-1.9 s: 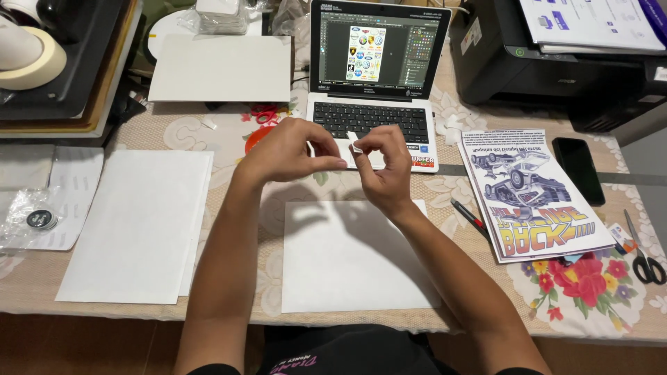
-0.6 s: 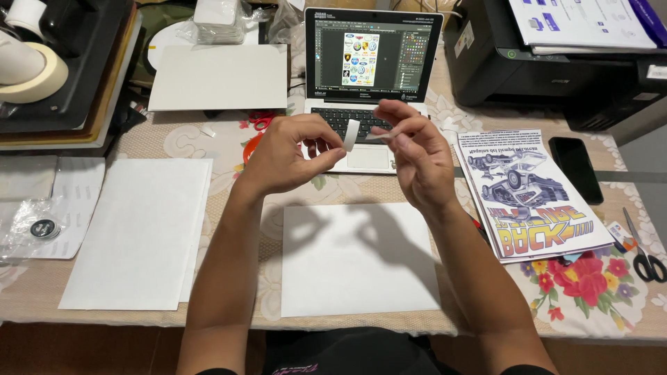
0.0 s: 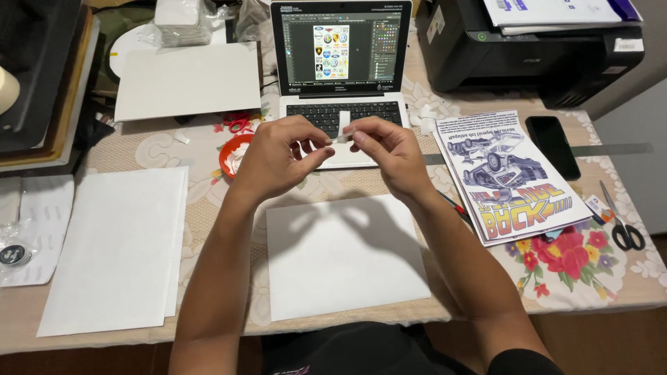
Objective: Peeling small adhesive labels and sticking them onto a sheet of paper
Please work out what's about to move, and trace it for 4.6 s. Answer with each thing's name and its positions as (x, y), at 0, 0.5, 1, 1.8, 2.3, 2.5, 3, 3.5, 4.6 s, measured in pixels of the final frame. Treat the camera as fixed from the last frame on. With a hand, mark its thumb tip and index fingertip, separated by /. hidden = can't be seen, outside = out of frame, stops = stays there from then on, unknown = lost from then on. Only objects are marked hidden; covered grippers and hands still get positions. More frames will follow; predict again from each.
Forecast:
small white adhesive label: (342, 139) (381, 116) (313, 120) (390, 158) (355, 179) (353, 183) (343, 181) (340, 189) (347, 194)
label backing strip: (344, 122) (389, 107) hidden hidden hidden hidden hidden hidden hidden
left hand: (327, 152)/(330, 146) (285, 133)/(286, 122) (236, 119)/(232, 115) (303, 211)/(302, 194) (309, 249)/(299, 199) (309, 248)/(299, 204) (306, 248)/(304, 203) (335, 229)/(330, 200) (343, 213)/(335, 205)
right hand: (355, 136)/(346, 128) (394, 107)/(385, 110) (324, 111)/(316, 119) (407, 148)/(394, 151) (366, 180)/(374, 180) (367, 182)/(373, 179) (345, 186)/(342, 175) (348, 186)/(341, 175) (356, 189)/(343, 183)

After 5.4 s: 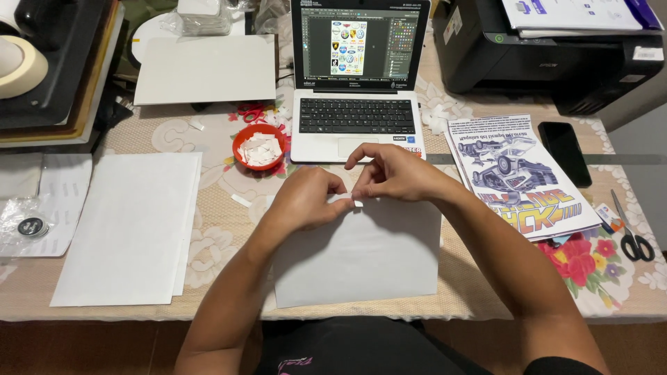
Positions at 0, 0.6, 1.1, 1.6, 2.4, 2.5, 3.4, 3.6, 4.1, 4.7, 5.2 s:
white paper sheet: (356, 249) (357, 249) (357, 250) (358, 251) (360, 244) (357, 242) (330, 244) stops
left hand: (351, 204)/(344, 200) (346, 206)/(347, 199) (345, 206)/(345, 200) (346, 208)/(347, 201) (347, 206)/(347, 195) (341, 204)/(342, 194) (317, 206)/(315, 195) (319, 205)/(316, 192) (320, 203)/(323, 190) (307, 207)/(320, 188) (314, 203)/(323, 190)
right hand: (354, 201)/(347, 178) (354, 213)/(349, 180) (359, 199)/(352, 185) (361, 196)/(353, 186) (376, 185)/(364, 173) (396, 177)/(382, 166) (399, 201)/(396, 185) (396, 201)/(394, 181) (404, 199)/(396, 184) (403, 199)/(396, 187) (397, 198)/(395, 182)

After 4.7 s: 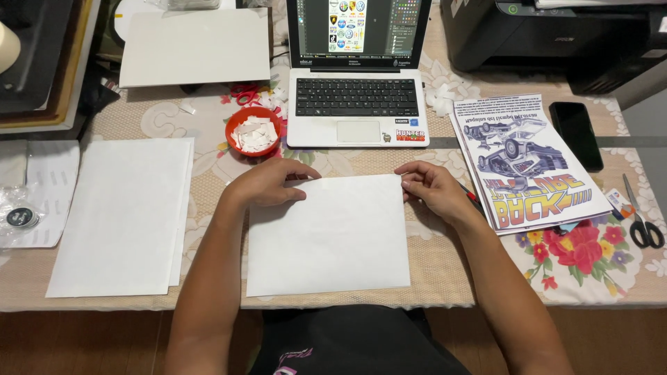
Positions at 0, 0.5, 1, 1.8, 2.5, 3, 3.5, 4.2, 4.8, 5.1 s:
small white adhesive label: hidden hidden hidden hidden hidden hidden (293, 118) (358, 162) (383, 145) (381, 145)
left hand: (304, 196)/(318, 175) (312, 192)/(321, 177) (309, 190)/(318, 174) (308, 192)/(317, 176) (275, 145)/(274, 133) (246, 122)/(248, 122) (286, 116)/(288, 113) (355, 154)/(358, 152) (378, 172)/(379, 158) (379, 180)/(379, 159)
right hand: (404, 185)/(398, 173) (398, 185)/(397, 168) (402, 210)/(397, 169) (438, 206)/(436, 192) (438, 324)/(444, 321) (434, 325)/(429, 306) (416, 222)/(406, 208) (357, 168)/(359, 160) (386, 174)/(392, 164) (385, 174)/(391, 164)

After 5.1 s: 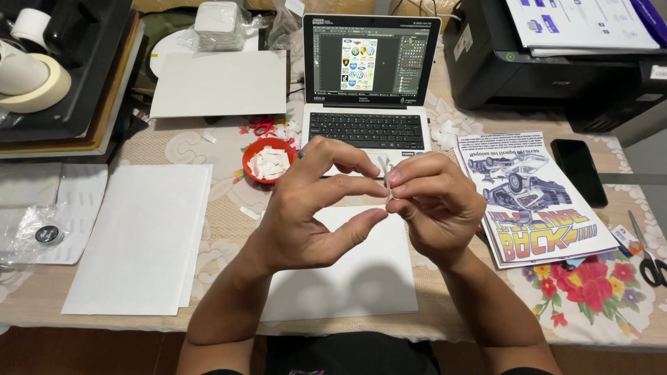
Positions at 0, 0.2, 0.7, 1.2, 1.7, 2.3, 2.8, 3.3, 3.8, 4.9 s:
small white adhesive label: (388, 178) (388, 181) (422, 141) (452, 125) (331, 118) (372, 159) (396, 191) (392, 199) (397, 203) (391, 191)
label backing strip: (382, 168) (385, 171) (381, 172) (343, 152) (280, 133) (299, 106) (290, 114) hidden hidden hidden
left hand: (385, 209)/(386, 191) (383, 206)/(384, 194) (364, 183)/(360, 184) (325, 165)/(321, 166) (262, 148)/(258, 149) (286, 108)/(288, 108) (281, 129)/(286, 126) (279, 131)/(290, 112) (358, 239)/(355, 205) (356, 244)/(355, 214)
right hand: (391, 204)/(397, 195) (395, 205)/(395, 197) (441, 149)/(434, 143) (455, 119)/(454, 116) (345, 118)/(341, 115) (383, 156)/(379, 146) (401, 192)/(399, 184) (399, 196)/(398, 187) (409, 187)/(412, 183) (400, 190)/(395, 195)

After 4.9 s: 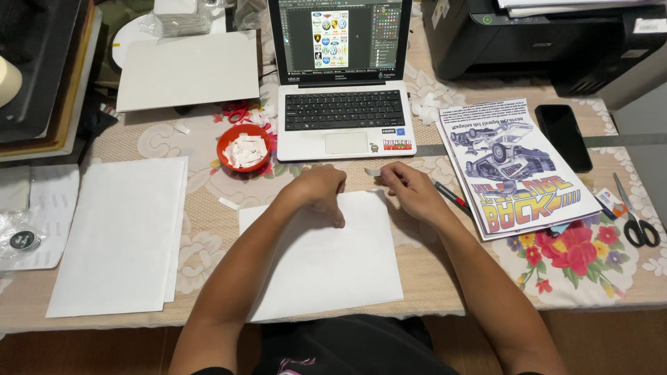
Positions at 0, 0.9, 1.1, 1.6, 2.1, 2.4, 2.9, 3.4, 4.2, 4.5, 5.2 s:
white paper sheet: (321, 254) (328, 256) (327, 248) (331, 238) (307, 192) (317, 189) (323, 193) (322, 198) (325, 204) (328, 224) (339, 233)
small white adhesive label: (372, 172) (392, 190) (394, 193) (405, 186) (455, 189) (432, 199) (432, 194) (430, 192) (423, 161) (400, 161) (388, 174)
left hand: (340, 228)/(338, 197) (365, 212)/(372, 201) (367, 208)/(375, 199) (364, 198)/(382, 202) (328, 149)/(346, 147) (338, 140)/(353, 140) (358, 157)/(373, 150) (359, 164)/(375, 156) (371, 167)/(379, 161) (375, 174)/(379, 170) (376, 182)/(378, 183)
right hand: (381, 170)/(377, 175) (395, 182)/(389, 173) (398, 187)/(391, 176) (414, 175)/(402, 161) (484, 190)/(420, 173) (458, 202)/(413, 174) (452, 199)/(421, 176) (454, 194)/(418, 176) (433, 162)/(435, 142) (397, 156)/(393, 149) (396, 167)/(392, 167)

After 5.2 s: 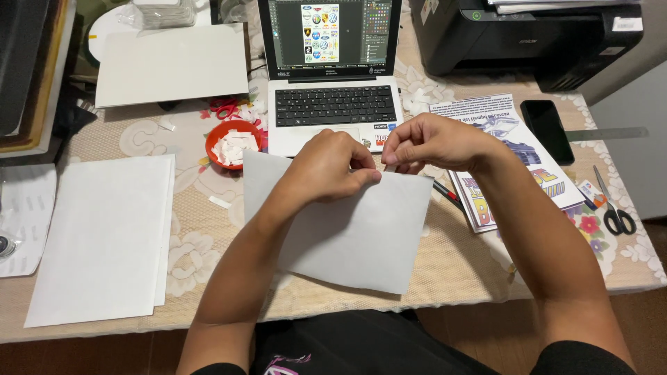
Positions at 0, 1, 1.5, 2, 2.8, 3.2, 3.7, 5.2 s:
white paper sheet: (336, 227) (335, 223) (335, 219) (330, 220) (335, 215) (343, 202) (327, 169) (362, 160)
small white adhesive label: (382, 168) (385, 173) (387, 183) hidden hidden hidden hidden hidden
left hand: (372, 176)/(373, 176) (369, 170)/(370, 172) (373, 172)/(373, 172) (373, 173)/(373, 172) (368, 179)/(369, 166) (305, 159)/(307, 150) (255, 161)/(256, 151) (240, 175)/(252, 189)
right hand: (391, 160)/(387, 160) (388, 172)/(386, 129) (385, 189)/(379, 153) (389, 173)/(379, 162) (388, 185)/(381, 156) (409, 174)/(404, 150) (417, 158)/(416, 146) (495, 163)/(483, 174)

